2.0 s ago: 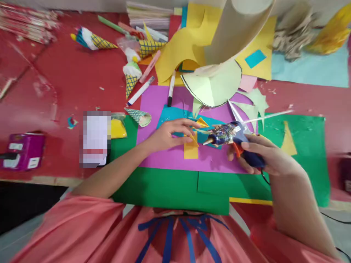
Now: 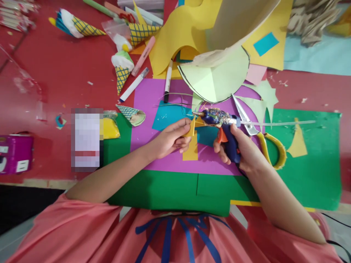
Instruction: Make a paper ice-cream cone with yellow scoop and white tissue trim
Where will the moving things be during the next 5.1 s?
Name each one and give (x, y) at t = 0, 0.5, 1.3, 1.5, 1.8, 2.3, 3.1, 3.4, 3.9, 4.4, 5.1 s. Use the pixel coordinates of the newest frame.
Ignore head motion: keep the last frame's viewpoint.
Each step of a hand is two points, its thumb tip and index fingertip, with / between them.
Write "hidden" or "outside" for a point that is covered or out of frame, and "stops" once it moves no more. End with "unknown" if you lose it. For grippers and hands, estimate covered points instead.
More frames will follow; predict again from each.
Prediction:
blue hot glue gun: (224, 123) (223, 123) (224, 126) (224, 126) (228, 129) (237, 125) (233, 130) (232, 131) (231, 131) (231, 131) (234, 130)
folded yellow paper triangle: (192, 127) (192, 127) (186, 123) (185, 122) (182, 119) (187, 128) (185, 125) (185, 124) (184, 123) (184, 122) (186, 125)
left hand: (195, 124)/(189, 131) (195, 124)/(189, 131) (191, 119)/(181, 126) (188, 118)/(178, 125) (183, 115)/(175, 123) (189, 126)/(179, 131) (185, 121)/(178, 127) (184, 120)/(177, 126) (183, 119)/(176, 125) (184, 118)/(176, 125) (185, 122)/(178, 127)
right hand: (230, 122)/(217, 147) (227, 122)/(217, 146) (228, 126)/(220, 149) (226, 127)/(223, 149) (230, 131)/(225, 148) (234, 131)/(225, 138) (226, 136)/(228, 148) (225, 138)/(230, 151) (224, 139)/(228, 152) (223, 140)/(228, 154) (225, 137)/(229, 149)

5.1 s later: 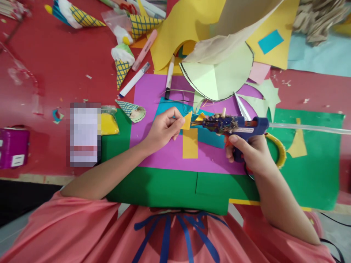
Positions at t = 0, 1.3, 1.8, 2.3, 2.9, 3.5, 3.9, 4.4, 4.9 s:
blue hot glue gun: (237, 129) (237, 131) (254, 122) (317, 127) (315, 131) stops
folded yellow paper triangle: (187, 122) (186, 120) (188, 124) (188, 122) (188, 120) (188, 120) (184, 122) (194, 129) (197, 135)
folded yellow paper triangle: (201, 117) (201, 117) (201, 117) (201, 117) (202, 120) (249, 122) (216, 140) (205, 134) (208, 133)
left hand: (186, 119)/(178, 125) (185, 117)/(177, 124) (187, 121)/(178, 126) (187, 119)/(179, 125) (186, 119)/(182, 125) (187, 118)/(184, 123) (181, 119)/(176, 127) (192, 125)/(185, 134) (196, 130)/(188, 138)
right hand: (226, 135)/(229, 148) (224, 138)/(229, 150) (238, 127)/(234, 138) (331, 130)/(323, 144) (209, 123)/(204, 118) (256, 124)/(257, 120) (218, 130)/(210, 135) (202, 134)/(203, 130) (205, 131)/(205, 131)

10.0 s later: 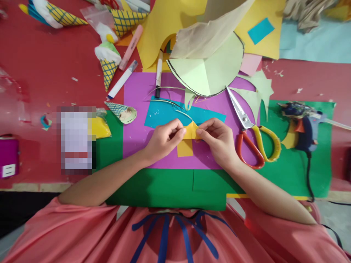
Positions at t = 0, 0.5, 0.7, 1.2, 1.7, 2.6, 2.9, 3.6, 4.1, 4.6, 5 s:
folded yellow paper triangle: (189, 131) (189, 131) (188, 131) (186, 128) (188, 131) (187, 134) (187, 134) (187, 137) (187, 140) (187, 139) (188, 133)
folded yellow paper triangle: (195, 131) (195, 130) (195, 130) (197, 129) (194, 130) (193, 135) (193, 135) (191, 139) (191, 141) (191, 139) (198, 133)
left hand: (186, 130)/(178, 138) (187, 130)/(179, 137) (184, 129)/(177, 137) (184, 127)/(178, 133) (185, 130)/(180, 133) (186, 133)/(179, 138) (185, 132)/(178, 138) (185, 135)/(180, 142) (185, 137)/(180, 144) (186, 134)/(179, 143) (191, 131)/(183, 137)
right hand: (195, 130)/(201, 131) (195, 130)/(200, 130) (195, 129)/(200, 127) (201, 128)/(198, 125) (195, 131)/(197, 130) (193, 133)/(195, 135) (193, 133)/(194, 135) (190, 136)/(192, 135) (190, 136)/(190, 139) (190, 136)/(189, 135) (198, 133)/(199, 133)

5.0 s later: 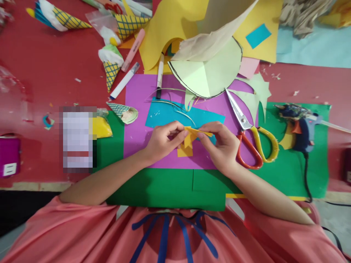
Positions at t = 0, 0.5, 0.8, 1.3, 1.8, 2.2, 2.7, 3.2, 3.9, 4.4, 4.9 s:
folded yellow paper triangle: (188, 133) (188, 132) (187, 131) (188, 134) (189, 134) (190, 135) (190, 135) (189, 136) (188, 141) (194, 143) (193, 132)
folded yellow paper triangle: (197, 133) (194, 136) (193, 135) (197, 134) (195, 134) (196, 133) (195, 133) (193, 137) (193, 145) (198, 144) (197, 133)
left hand: (191, 131)/(184, 137) (191, 130)/(188, 134) (190, 130)/(187, 133) (190, 136)/(192, 135) (191, 139)/(193, 136) (190, 137)/(192, 135) (190, 137)/(190, 134) (189, 135)/(188, 137) (187, 131)/(180, 140) (190, 135)/(190, 133) (190, 137)/(189, 124)
right hand: (198, 134)/(199, 133) (197, 139)/(190, 137) (197, 138)/(187, 136) (195, 136)/(194, 134) (196, 139)/(192, 138) (194, 138)/(193, 137) (196, 137)/(195, 138) (195, 136)/(193, 139) (192, 135)/(193, 140) (193, 131)/(191, 136) (187, 141)/(188, 128)

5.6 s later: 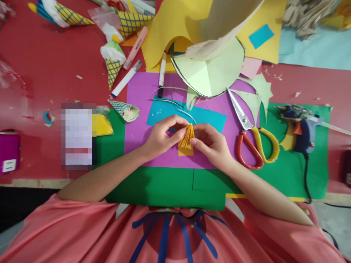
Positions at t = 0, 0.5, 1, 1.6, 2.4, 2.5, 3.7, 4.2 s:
folded yellow paper triangle: (186, 137) (189, 142) (189, 140) (183, 136) (182, 140) (182, 140) (192, 128) (192, 131)
folded yellow paper triangle: (191, 137) (195, 140) (195, 140) (189, 135) (187, 137) (187, 138) (196, 123) (197, 126)
left hand: (187, 128)/(188, 129) (187, 133)/(188, 135) (189, 139)/(189, 139) (191, 137)/(188, 135) (194, 139)/(185, 143) (194, 139)/(185, 144) (190, 134)/(184, 119) (191, 137)/(189, 132)
right hand: (189, 140)/(189, 131) (194, 133)/(192, 133) (195, 141)/(193, 140) (193, 137)/(193, 137) (192, 134)/(194, 138) (192, 134)/(194, 140) (189, 143)/(195, 131) (189, 147)/(197, 132)

